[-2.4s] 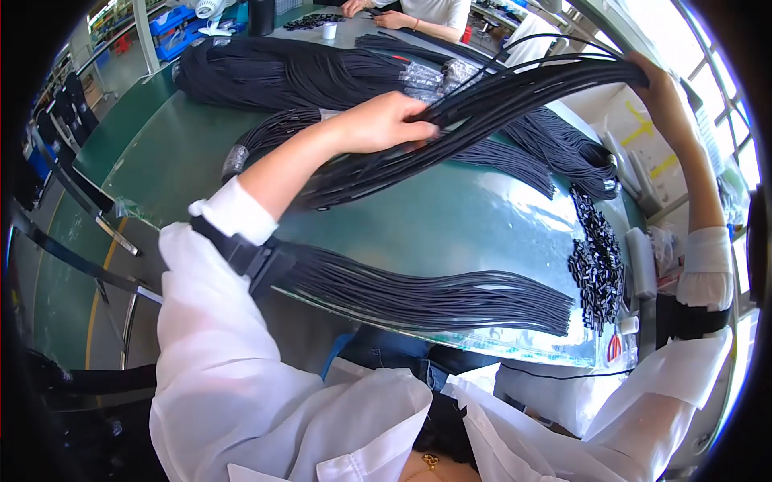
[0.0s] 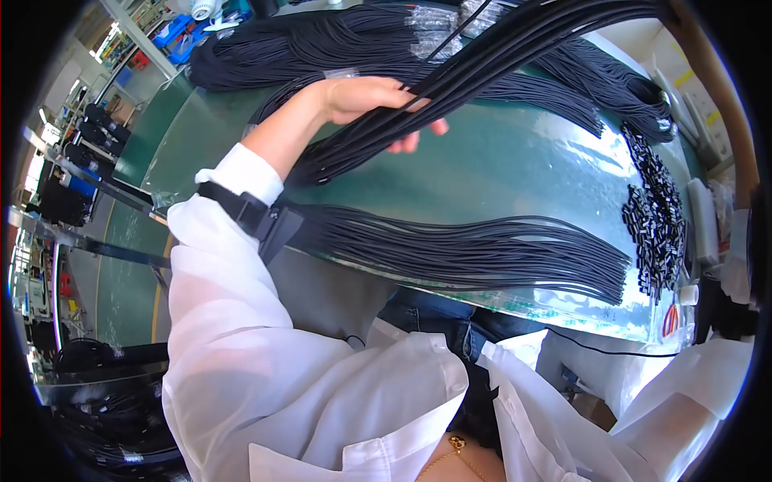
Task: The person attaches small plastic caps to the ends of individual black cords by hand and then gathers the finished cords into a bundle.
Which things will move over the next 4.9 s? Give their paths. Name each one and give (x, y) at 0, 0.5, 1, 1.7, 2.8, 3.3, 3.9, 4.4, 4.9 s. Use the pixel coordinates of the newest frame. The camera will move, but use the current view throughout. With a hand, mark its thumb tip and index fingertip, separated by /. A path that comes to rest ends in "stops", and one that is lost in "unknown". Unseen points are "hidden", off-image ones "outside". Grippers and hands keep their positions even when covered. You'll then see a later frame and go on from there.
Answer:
bundle of black cords: (464, 75) (447, 141) (462, 146) (401, 160) (382, 151) (379, 153) (379, 129) (375, 141) (428, 124)
bundle of black cords: (446, 255) (446, 255) (446, 255) (446, 255) (446, 255) (446, 255) (446, 255) (446, 255) (312, 220)
left hand: (422, 103)/(425, 128) (385, 126)/(364, 141) (382, 124)/(353, 141) (352, 150)/(352, 142) (328, 167)/(329, 145) (322, 177)/(314, 141) (301, 161)/(310, 130) (284, 140)/(291, 122) (296, 152)/(298, 132)

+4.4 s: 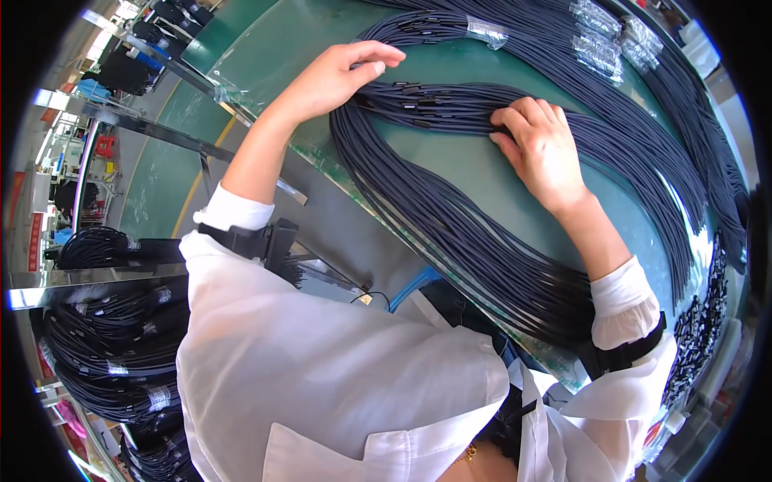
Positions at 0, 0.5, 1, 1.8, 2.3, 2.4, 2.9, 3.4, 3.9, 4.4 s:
bundle of black cords: (482, 108) (546, 120) (602, 136) stops
bundle of black cords: (452, 241) (391, 176) (520, 229) (609, 301) (628, 246) (629, 223) (665, 259) (672, 264) (664, 272) (663, 254)
small black plastic cap: hidden hidden hidden hidden hidden hidden (707, 324) (704, 327) (686, 321) (664, 349)
single black cord: hidden hidden hidden hidden hidden hidden (704, 308) (705, 323) (690, 323) (664, 344)
left hand: (389, 76)/(403, 57) (398, 93)/(407, 71) (365, 82)/(365, 72) (642, 358)/(646, 333) (674, 277)/(666, 270) (674, 253)/(667, 246) (689, 289)/(683, 284) (687, 297)/(683, 293) (684, 305)/(676, 301) (687, 282)/(680, 278)
right hand: (503, 136)/(504, 122) (402, 220)/(426, 182) (547, 254)/(553, 238) (660, 373)/(673, 366) (672, 333)/(677, 329) (674, 328)/(680, 324) (705, 326)/(703, 315) (700, 328)/(699, 320) (679, 335)/(677, 329) (678, 302)/(684, 299)

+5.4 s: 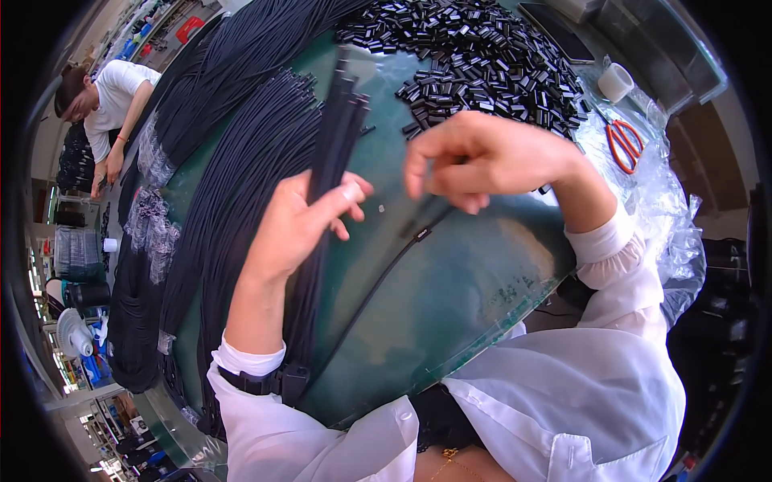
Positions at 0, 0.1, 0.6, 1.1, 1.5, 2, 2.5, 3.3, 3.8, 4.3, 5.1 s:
bundle of black cords: (317, 217) (308, 210) (321, 208) (327, 205) (322, 213) (318, 207) (319, 205) (323, 199) (324, 204) (337, 204) (323, 202)
small black plastic cap: (409, 229) (418, 236) (464, 274) stops
small black plastic cap: hidden hidden (424, 114) (394, 171) (416, 210) (441, 259) stops
small black plastic cap: hidden hidden hidden hidden hidden (423, 86) (412, 123) (408, 205) stops
small black plastic cap: hidden hidden hidden hidden hidden hidden hidden hidden (410, 122) (380, 171) (413, 209)
single black cord: hidden hidden (374, 145) (378, 178) (417, 240) (399, 302) stops
single black cord: hidden hidden hidden hidden hidden (376, 142) (381, 151) (366, 260) stops
left hand: (359, 181)/(358, 188) (347, 170)/(347, 179) (356, 172)/(352, 181) (367, 181)/(364, 194) (357, 180)/(362, 191) (354, 175)/(352, 186) (359, 176)/(357, 186) (352, 168)/(357, 181) (363, 176)/(359, 189) (376, 183)/(370, 197) (357, 174)/(356, 181)
right hand: (434, 193)/(431, 197) (468, 163)/(467, 161) (440, 118)/(437, 111) (404, 169)/(401, 164) (446, 170)/(440, 169) (432, 89)/(427, 82) (420, 118)/(411, 113) (481, 93)/(475, 82) (419, 100)/(418, 104) (390, 156)/(392, 156) (444, 94)/(440, 79)

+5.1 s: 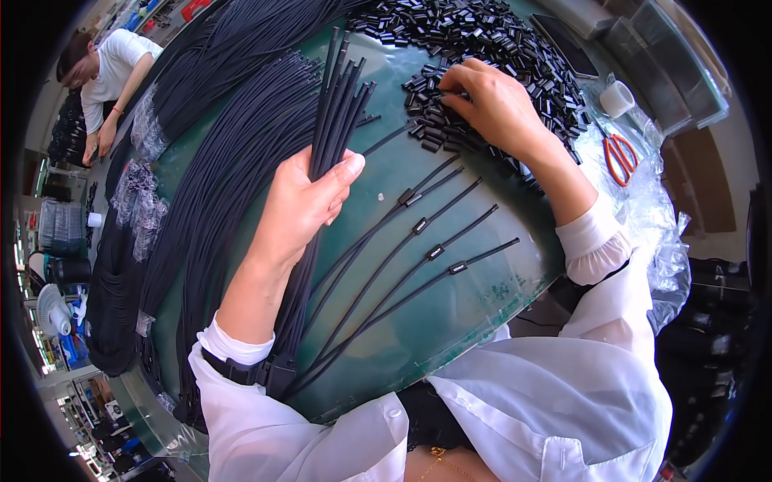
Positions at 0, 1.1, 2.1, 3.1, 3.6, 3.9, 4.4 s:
bundle of black cords: (322, 187) (333, 190) (313, 181) (314, 175) (298, 174) (299, 178) (302, 169)
small black plastic cap: hidden hidden (414, 110) (437, 218) stops
left hand: (359, 160)/(356, 168) (370, 173)/(369, 185) (351, 158)/(345, 166) (343, 145)/(345, 163) (330, 138)/(327, 155) (325, 131)/(326, 143) (327, 137)/(333, 145)
right hand: (450, 92)/(447, 77) (411, 166)/(406, 169) (418, 105)/(403, 106) (416, 91)/(414, 85) (395, 73)/(395, 68) (392, 93)/(396, 89) (410, 84)/(406, 87)

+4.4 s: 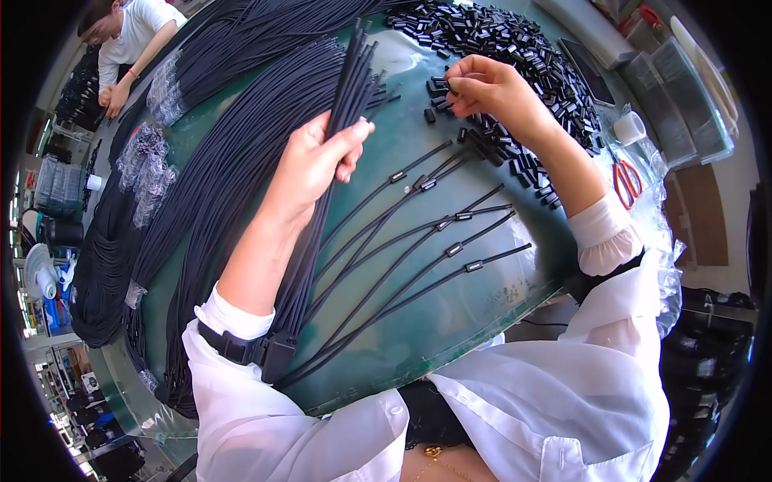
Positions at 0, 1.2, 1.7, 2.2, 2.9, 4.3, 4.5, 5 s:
bundle of black cords: (333, 151) (357, 169) (342, 159) (351, 165) (363, 167) (328, 144) (344, 150) (345, 147)
left hand: (364, 123)/(367, 132) (398, 150)/(397, 157) (386, 133)/(378, 145) (400, 151)/(393, 165) (409, 151)/(406, 162) (376, 129)/(361, 137) (387, 137)/(378, 148) (380, 129)/(380, 145)
right hand: (447, 86)/(441, 88) (437, 144)/(433, 146) (462, 127)/(460, 113) (455, 103)/(445, 97) (426, 159)/(424, 150) (440, 92)/(425, 87) (414, 130)/(404, 125) (453, 92)/(452, 85)

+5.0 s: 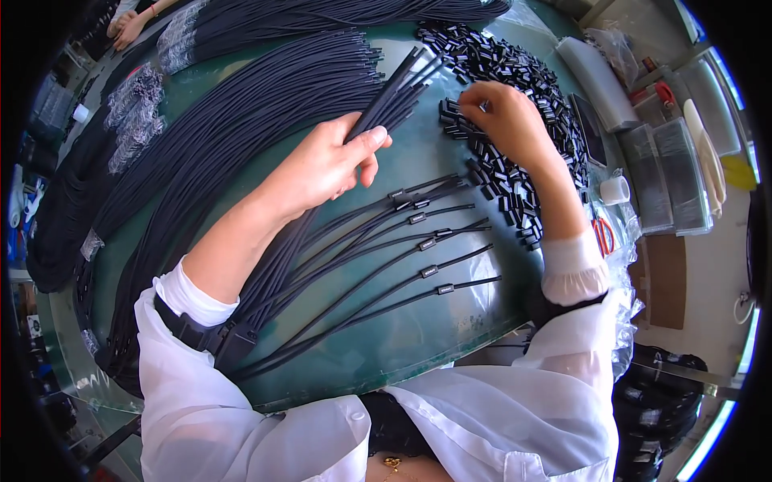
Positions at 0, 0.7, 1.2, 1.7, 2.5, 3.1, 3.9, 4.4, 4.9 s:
bundle of black cords: (350, 145) (341, 141) (354, 147) (342, 137) (355, 150) (341, 136) (345, 140) (331, 132) (328, 133)
left hand: (391, 136)/(384, 152) (392, 138)/(374, 150) (398, 148)/(387, 169) (384, 130)/(368, 148) (397, 144)/(391, 157) (383, 125)/(377, 141) (395, 137)/(386, 148) (373, 116)/(372, 140) (378, 123)/(367, 137)
right hand: (463, 118)/(463, 111) (438, 123)/(434, 122) (409, 150)/(404, 156) (446, 102)/(453, 99) (415, 147)/(406, 138) (459, 100)/(459, 93) (434, 134)/(428, 123) (463, 124)/(464, 120) (455, 86)/(448, 87)

